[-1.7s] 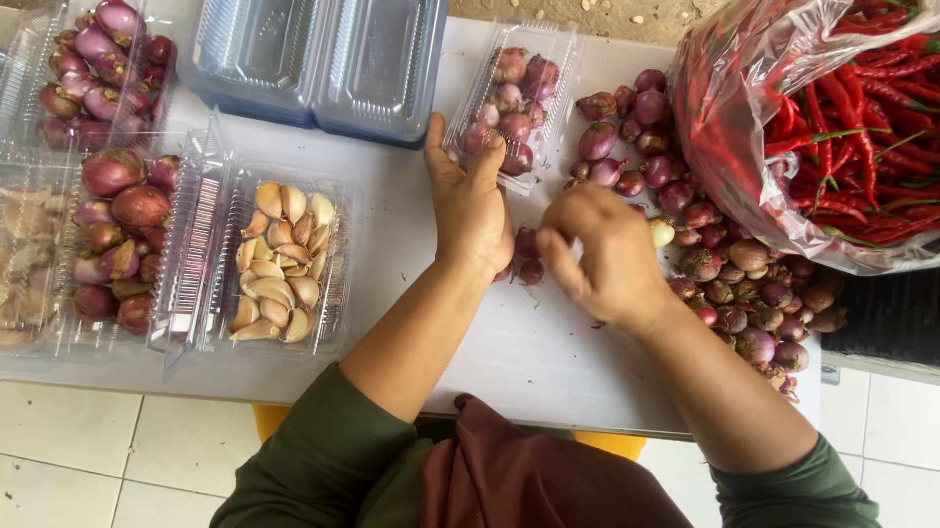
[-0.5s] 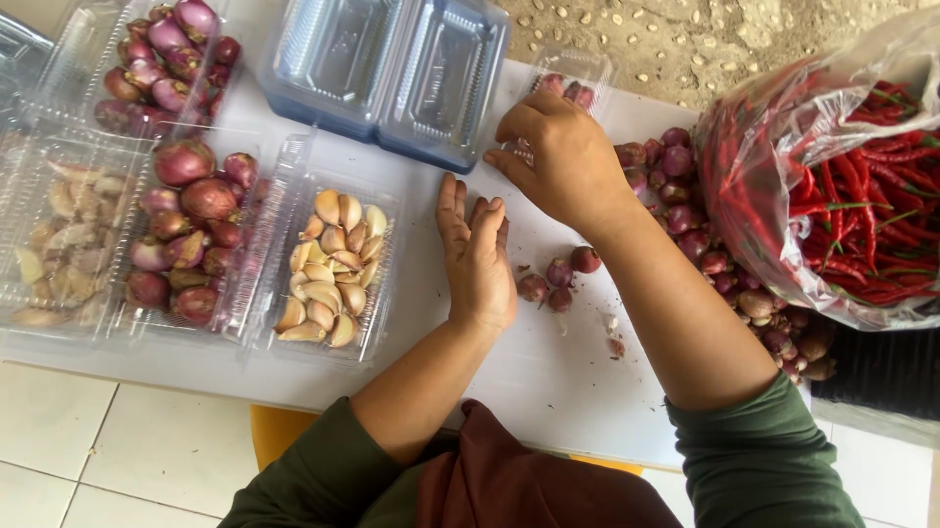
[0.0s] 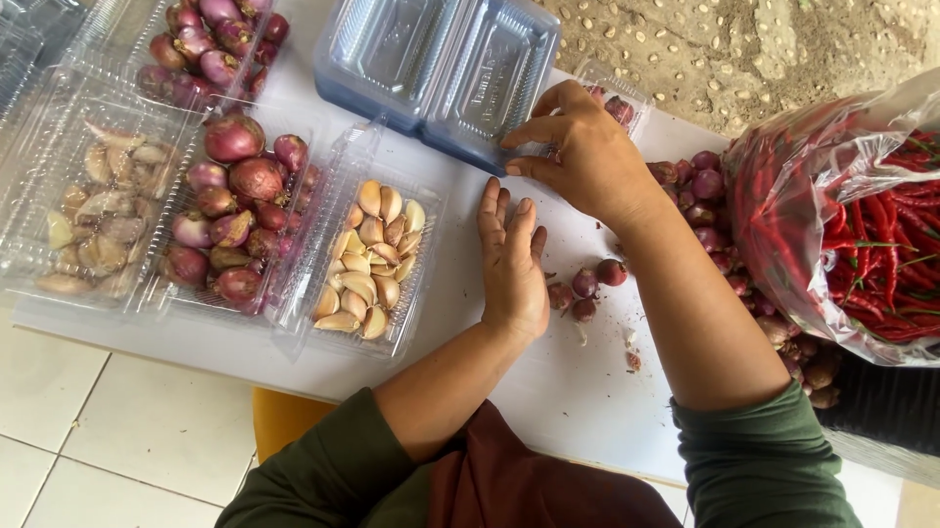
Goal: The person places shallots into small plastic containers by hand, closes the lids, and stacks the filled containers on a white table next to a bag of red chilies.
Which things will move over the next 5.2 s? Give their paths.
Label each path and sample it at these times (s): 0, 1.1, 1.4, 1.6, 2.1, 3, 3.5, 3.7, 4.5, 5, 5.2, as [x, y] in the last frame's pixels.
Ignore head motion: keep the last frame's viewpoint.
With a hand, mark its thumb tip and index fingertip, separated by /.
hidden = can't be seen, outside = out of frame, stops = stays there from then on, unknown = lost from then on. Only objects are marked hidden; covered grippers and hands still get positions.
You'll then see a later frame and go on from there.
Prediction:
clear plastic clamshell container: [438, 70] [442, 76] [457, 75] [486, 81] [622, 209] [641, 360] [574, 327] [577, 320] [581, 323] [593, 315] [588, 307]
handful of shallots: [585, 289] [585, 289] [585, 289] [585, 289] [585, 289] [585, 289] [585, 289] [591, 291] [706, 284] [796, 342] [599, 375]
left hand: [521, 205]/[495, 179] [522, 186]/[508, 156] [524, 186]/[505, 156] [525, 191]/[506, 155] [529, 207]/[552, 165] [554, 376]/[549, 327] [517, 359]/[500, 281] [522, 360]/[506, 276] [511, 353]/[491, 275] [521, 353]/[489, 272] [514, 362]/[507, 279]
right hand: [509, 172]/[505, 143] [546, 123]/[546, 136] [522, 127]/[529, 84] [580, 88]/[585, 82] [788, 309]/[730, 263] [771, 344]/[784, 348] [633, 302]/[664, 255] [556, 321]/[574, 279] [701, 294]/[708, 262] [849, 344]/[812, 332] [606, 383]/[604, 355]

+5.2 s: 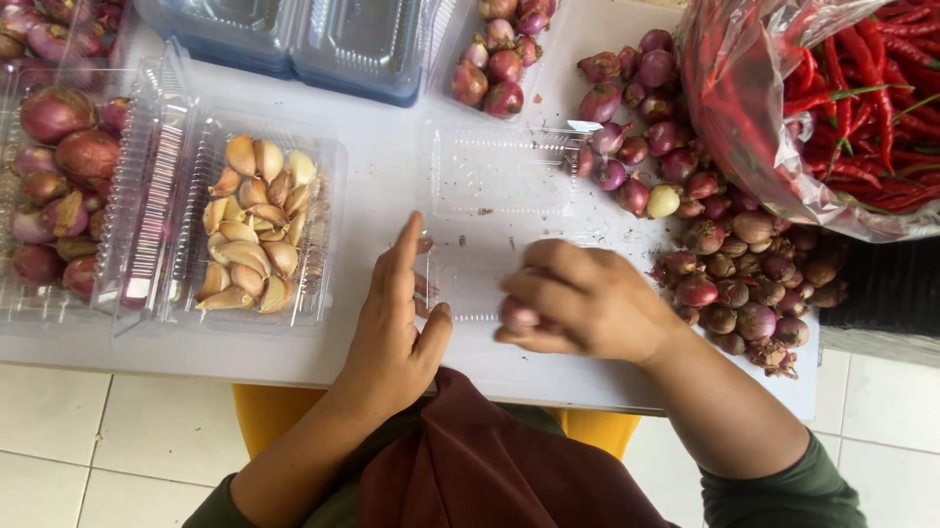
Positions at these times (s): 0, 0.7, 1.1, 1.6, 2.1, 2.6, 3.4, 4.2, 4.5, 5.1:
clear plastic clamshell container: [507, 235] [500, 216] stops
handful of shallots: [521, 308] [479, 299] [487, 277] stops
small purple shallot: hidden hidden hidden [609, 168] [579, 218] [453, 258] [454, 251] stops
reddish shallot: [633, 197] [633, 197] [633, 197] [633, 197] [633, 197] [633, 197] [625, 183] [531, 303] [517, 287] [508, 283]
left hand: [437, 310]/[406, 219] [435, 296]/[457, 242] [424, 289]/[454, 250] [478, 313]/[473, 268] [460, 302]/[449, 272] [449, 303]/[430, 281] [458, 295]/[449, 246] [489, 303]/[483, 264] [486, 304]/[483, 264] [495, 297]/[493, 247]
right hand: [514, 315]/[511, 284] [479, 306]/[481, 277] [633, 171]/[631, 155] [610, 197]/[617, 157] [572, 239]/[575, 213] [465, 270]/[457, 246] [617, 215]/[615, 189] [543, 321]/[518, 294] [537, 304]/[525, 295] [529, 286]/[524, 245]

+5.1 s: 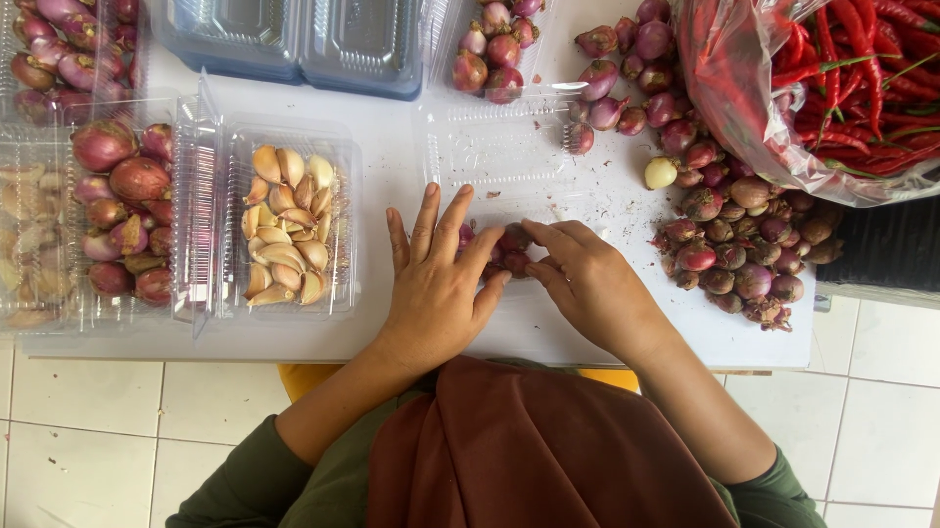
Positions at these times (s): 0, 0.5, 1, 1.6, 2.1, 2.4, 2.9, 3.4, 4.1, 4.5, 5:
pointed purple shallot: [604, 113] [604, 113] [608, 119] [569, 247] [536, 248] stops
brownish red shallot: [579, 138] [579, 138] [579, 138] [579, 138] [579, 138] [582, 137] [617, 165] [557, 231] stops
pinkish purple shallot: hidden hidden hidden [628, 106] [628, 106] [628, 106] [628, 106] [628, 106] [619, 107] [587, 224] [543, 281]
right hand: [534, 263]/[528, 226] [626, 163]/[624, 130] [612, 136]/[617, 111] [575, 257]/[564, 251] [613, 177]/[608, 151] [585, 168]/[589, 118] [623, 185]/[622, 163] [571, 239]/[560, 217] [618, 130]/[628, 91] [590, 246]/[575, 221] [565, 288]/[546, 283]

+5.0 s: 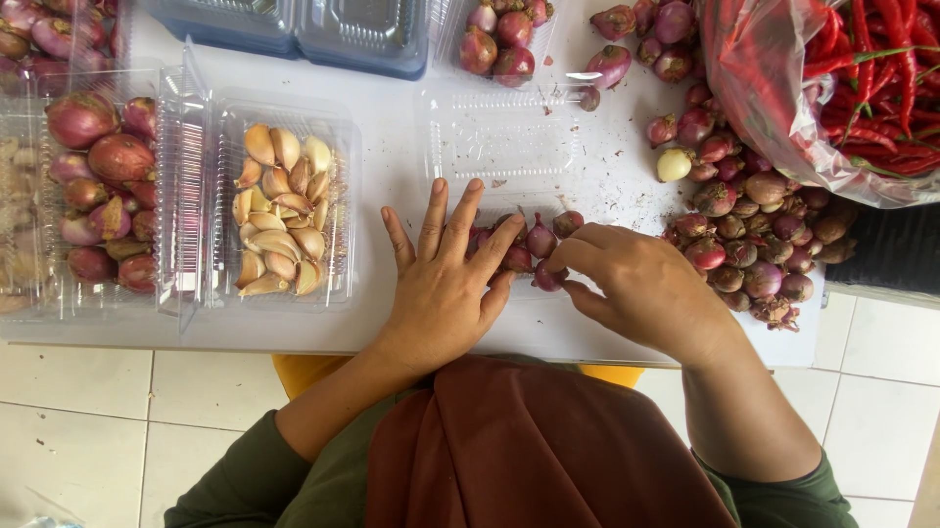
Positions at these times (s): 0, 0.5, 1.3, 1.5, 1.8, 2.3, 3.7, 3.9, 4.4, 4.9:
small red shallot: [661, 131] [661, 131] [644, 165] [641, 173] [580, 265] [573, 267] hidden [572, 269] stops
left hand: [507, 274]/[520, 221] [510, 275]/[520, 221] [535, 309]/[555, 266] [536, 309]/[555, 266] [539, 311]/[558, 265] [534, 301]/[532, 270] [524, 288]/[529, 260] [537, 299]/[542, 246] [540, 303]/[536, 274] [537, 302]/[544, 277]
right hand: [572, 284]/[552, 278] [560, 283]/[540, 273] [681, 156]/[661, 132] [649, 175]/[649, 171] [603, 271]/[575, 264] [560, 282]/[562, 262] [547, 285]/[539, 269] [603, 252]/[600, 240] [551, 294]/[548, 270] [581, 283]/[572, 263]

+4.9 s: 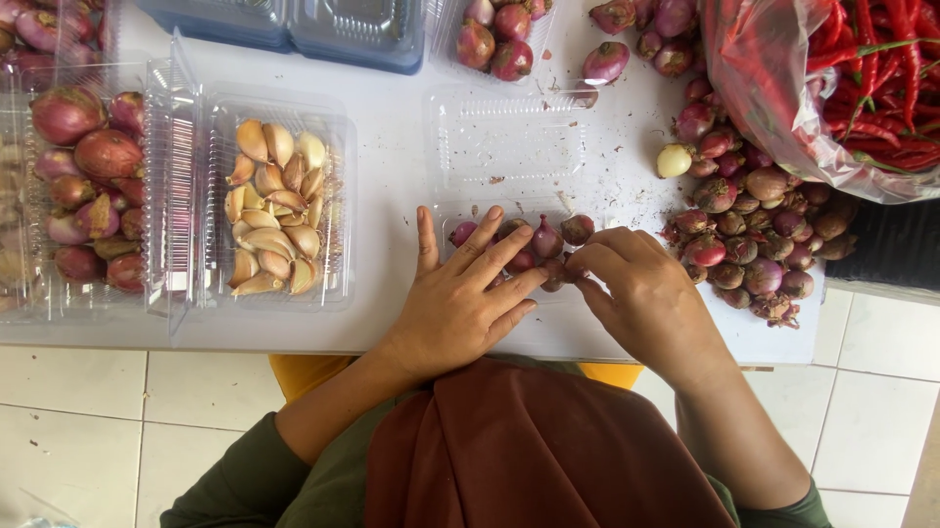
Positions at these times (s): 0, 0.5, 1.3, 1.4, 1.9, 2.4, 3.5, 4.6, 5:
tiny brownish shallot: [585, 95] [585, 95] [585, 95] [585, 95] [585, 95] [585, 95] [556, 238] [499, 284] [510, 287]
left hand: [535, 301]/[543, 275] [532, 299]/[547, 271] [521, 310]/[484, 199] [519, 308]/[478, 205] [484, 283]/[482, 223] [471, 285]/[487, 284] [477, 283]/[483, 282] [478, 283]/[484, 274] [486, 288]/[489, 228]
right hand: [579, 280]/[570, 260] [577, 268]/[573, 244] [546, 290]/[549, 225] [578, 264]/[574, 218] [558, 260]/[559, 256] [629, 103]/[607, 92] [550, 229]/[545, 221] [508, 284]/[509, 293] [518, 291]/[520, 220]

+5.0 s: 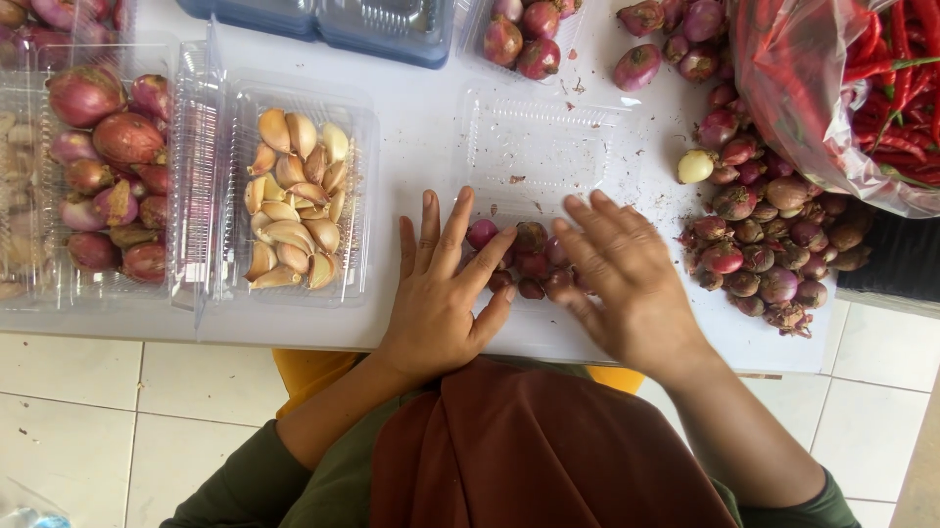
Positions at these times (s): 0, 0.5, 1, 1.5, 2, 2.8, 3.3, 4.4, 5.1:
clear plastic clamshell container: [538, 198] [538, 198] [537, 203] [540, 245] [536, 258] [533, 247] [563, 179] outside outside
left hand: [510, 290]/[516, 231] [511, 290]/[504, 222] [493, 278]/[462, 198] [511, 297]/[433, 197] [502, 289]/[438, 201] [499, 275]/[423, 190] [528, 219]/[461, 144] [543, 148]/[516, 65] [559, 160]/[529, 95]
right hand: [545, 296]/[550, 224] [507, 336]/[532, 218] [616, 233]/[626, 181] [767, 240]/[704, 159] [597, 259]/[632, 199] [601, 254]/[642, 166] [667, 211]/[672, 150] outside outside

